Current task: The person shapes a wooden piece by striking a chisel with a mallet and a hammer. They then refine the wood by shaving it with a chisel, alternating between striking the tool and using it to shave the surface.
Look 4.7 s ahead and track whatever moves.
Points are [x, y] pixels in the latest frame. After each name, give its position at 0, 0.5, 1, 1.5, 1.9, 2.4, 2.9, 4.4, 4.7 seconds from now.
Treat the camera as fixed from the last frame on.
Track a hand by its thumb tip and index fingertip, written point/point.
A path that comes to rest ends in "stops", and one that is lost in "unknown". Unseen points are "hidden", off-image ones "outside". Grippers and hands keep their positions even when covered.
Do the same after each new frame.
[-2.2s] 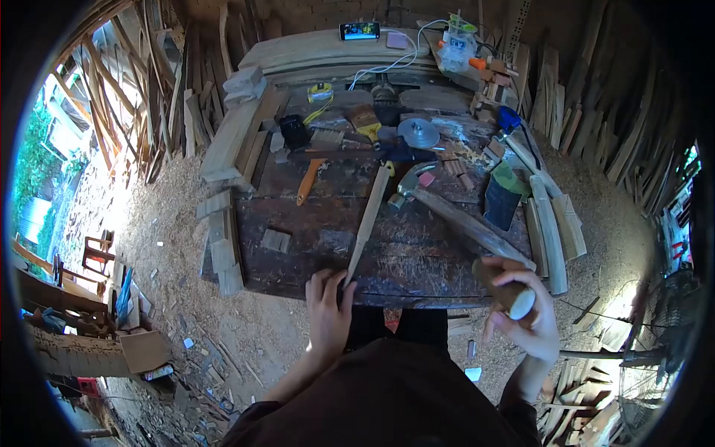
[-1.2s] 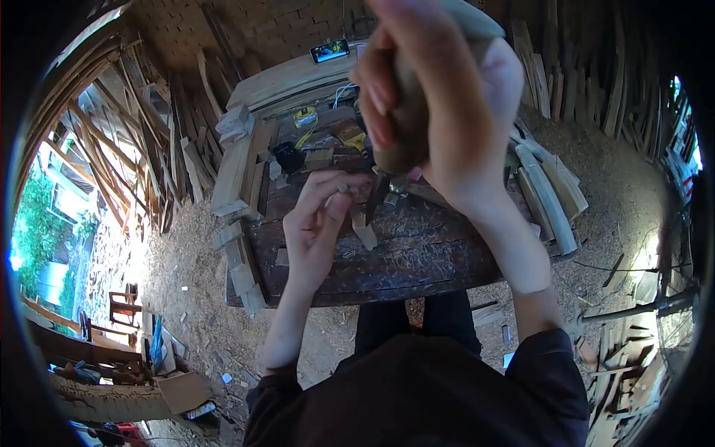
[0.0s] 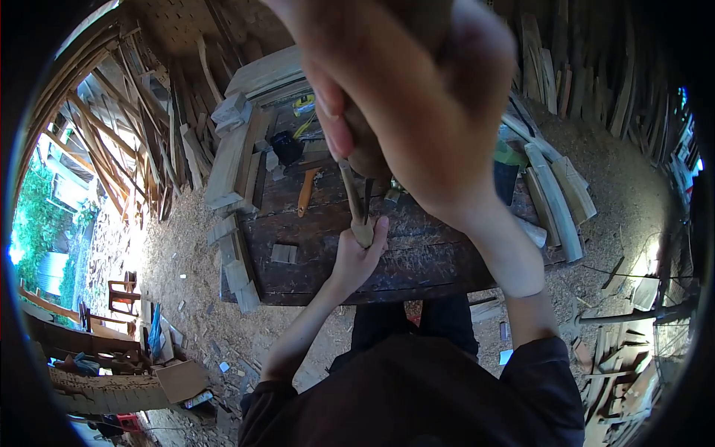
tapered light wooden stick: [359, 215] [363, 219] [365, 219] [368, 220] [371, 220] [364, 216] [365, 216] [383, 214] [391, 220]
chisel with thick wooden handle: [369, 140] [362, 160] [376, 165] [377, 145] [378, 119] [376, 162] [357, 163] [416, 230] [416, 226]
left hand: [383, 220]/[381, 242] [387, 223]/[385, 244] [389, 225]/[387, 245] [391, 225]/[389, 245] [391, 223]/[389, 242] [388, 223]/[386, 243] [386, 224]/[387, 243] [393, 240]/[391, 247] [390, 242]/[388, 239]
right hand: [382, 43]/[377, 80] [335, 67]/[356, 86] [325, 66]/[351, 85] [310, 74]/[346, 88] [237, 63]/[293, 56] [232, 69]/[277, 58] [225, 103]/[267, 98] [390, 241]/[389, 220] [393, 245]/[392, 226]

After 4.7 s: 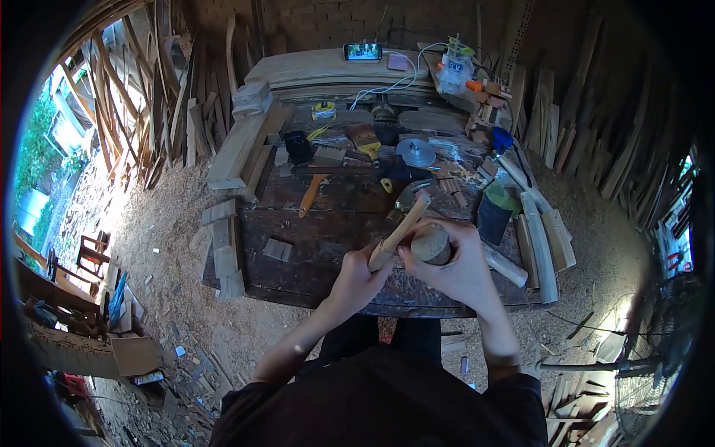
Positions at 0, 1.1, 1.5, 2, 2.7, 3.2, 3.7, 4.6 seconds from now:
tapered light wooden stick: [395, 237] [406, 236] [390, 236] [397, 263] [395, 262] [397, 261] [394, 257] [399, 267]
chisel with thick wooden handle: [428, 246] [440, 238] [464, 231] [459, 260] [442, 250] [436, 249] [459, 283] [456, 250]
left hand: [392, 258]/[389, 255] [388, 262]/[375, 256] [369, 269]/[358, 251] [378, 284]/[375, 260] [378, 285]/[374, 264] [377, 285]/[374, 267] [374, 282]/[370, 266] [380, 286]/[377, 268]
right hand: [404, 258]/[406, 242] [413, 246]/[414, 236] [441, 225]/[448, 231] [489, 236]/[491, 246] [462, 225]/[467, 235] [439, 230]/[449, 238] [487, 304]/[503, 296] [486, 211]/[486, 224]

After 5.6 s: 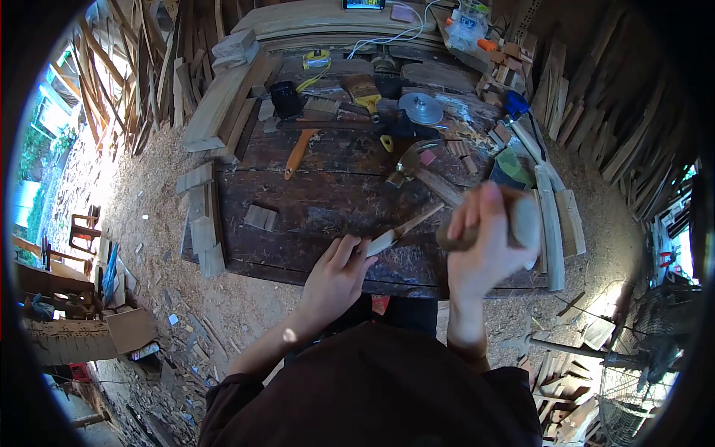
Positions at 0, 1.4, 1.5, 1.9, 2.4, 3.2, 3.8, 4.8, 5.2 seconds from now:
tapered light wooden stick: [395, 235] [372, 221] [367, 219] [367, 229] [335, 260] [376, 182] [362, 189] [363, 215] [357, 212]
chisel with thick wooden handle: [463, 234] [468, 305] [466, 313] [474, 300] [482, 293] [492, 203] [472, 184] [470, 177] [445, 166]
left hand: [373, 262]/[369, 242] [349, 243]/[379, 244] [355, 249]/[375, 239] [345, 286]/[346, 243] [329, 344]/[320, 234] [392, 93]/[400, 113] [347, 69]/[341, 126] [349, 103]/[339, 168] [326, 93]/[317, 157]
right hand: [485, 184]/[488, 195] [451, 321]/[455, 299] [449, 326]/[451, 309] [462, 321]/[470, 312] [474, 315]/[484, 308] [527, 147]/[529, 167] [498, 108]/[498, 134] [420, 109]/[426, 141] [391, 125]/[401, 140]

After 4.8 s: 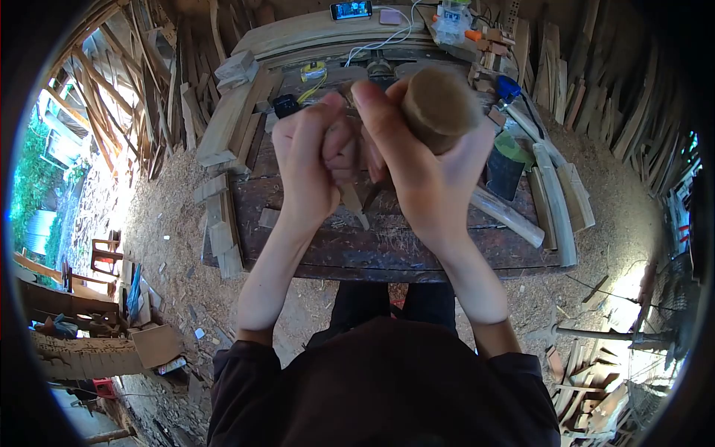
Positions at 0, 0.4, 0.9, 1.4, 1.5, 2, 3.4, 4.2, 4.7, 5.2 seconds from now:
tapered light wooden stick: [347, 192] [345, 192] [342, 188] [337, 186] [334, 186] [321, 188] [359, 169] [364, 180] stops
chisel with thick wooden handle: [419, 136] [403, 135] [413, 149] [408, 154] [379, 153] [374, 165] [514, 153] [461, 149] [449, 150] [439, 149]
left hand: [325, 101]/[323, 154] [307, 96]/[305, 148] [301, 98]/[298, 152] [297, 101]/[297, 153] [292, 101]/[294, 152] [276, 108]/[278, 156] [247, 170]/[259, 164] [375, 149]/[381, 121] [356, 136]/[356, 95] [358, 135]/[355, 120]
right hand: [363, 89]/[376, 114] [349, 108]/[363, 120] [358, 116]/[368, 135] [338, 141]/[358, 142] [332, 132]/[348, 137] [325, 162]/[342, 160] [465, 127]/[475, 117] [406, 137]/[433, 133] [410, 140]/[422, 146] [397, 148]/[417, 153]

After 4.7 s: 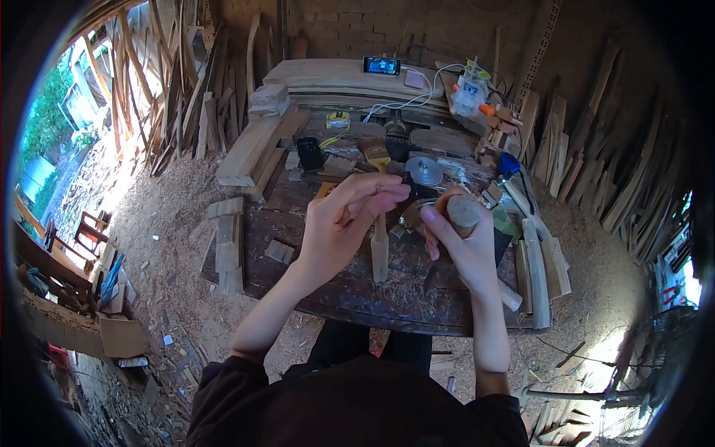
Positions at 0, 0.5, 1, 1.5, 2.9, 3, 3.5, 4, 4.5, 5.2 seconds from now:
tapered light wooden stick: [380, 238] [384, 237] [376, 230] [393, 225] [429, 239] [424, 239] [425, 244] [425, 252] [428, 244] [432, 245]
chisel with thick wooden handle: [454, 223] [445, 221] [448, 224] [471, 236] [511, 204] [505, 202] [484, 187] [468, 190] [489, 197] [520, 199]
left hand: [385, 201]/[392, 167] [387, 201]/[388, 189] [392, 231]/[370, 177] [403, 259]/[391, 277] [418, 270]/[413, 257] [419, 270]/[414, 254] [418, 269]/[417, 262] [421, 265]/[417, 252] [424, 259]/[419, 252] [428, 255]/[425, 246]
right hand: [426, 212]/[433, 217] [413, 215]/[427, 221] [415, 220]/[427, 225] [463, 201]/[468, 215] [565, 148]/[547, 127] [560, 139]/[543, 123] [533, 101]/[512, 116] [500, 84]/[484, 108] [507, 112]/[501, 114] [515, 116]/[503, 118]

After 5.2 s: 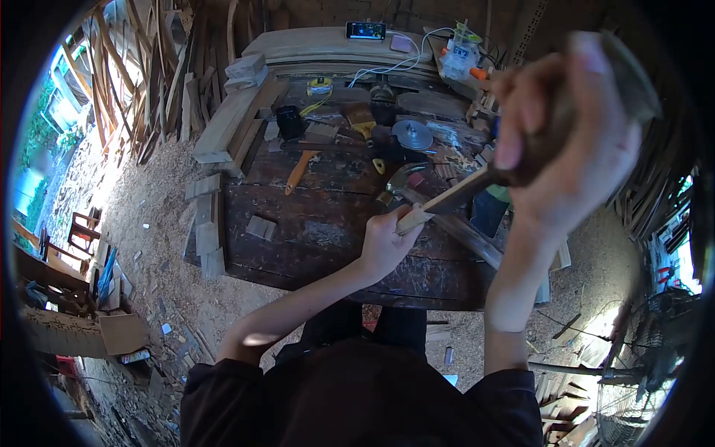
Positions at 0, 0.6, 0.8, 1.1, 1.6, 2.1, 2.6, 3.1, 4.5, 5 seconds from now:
tapered light wooden stick: [422, 212] [430, 201] [425, 197] [424, 204] [423, 195] [425, 195] [429, 197] [423, 194] [413, 175] [411, 176]
chisel with thick wooden handle: [532, 153] [531, 148] [494, 136] [494, 136] [493, 143] [485, 141] [498, 135] [484, 128] [473, 125] [471, 131]
left hand: [418, 223]/[415, 214] [422, 220]/[421, 209] [422, 218]/[420, 207] [422, 217]/[421, 208] [423, 215]/[420, 209] [424, 214]/[421, 204] [425, 215]/[423, 206] [419, 211]/[417, 204] [424, 193]/[416, 202] [421, 198]/[414, 202]
right hand: [520, 44]/[503, 50] [565, 37]/[537, 40] [527, 35]/[511, 38] [531, 38]/[515, 28] [517, 53]/[501, 43] [523, 39]/[510, 43] [532, 45]/[517, 36] [503, 40]/[495, 51] [500, 31]/[492, 24] [498, 48]/[489, 36]

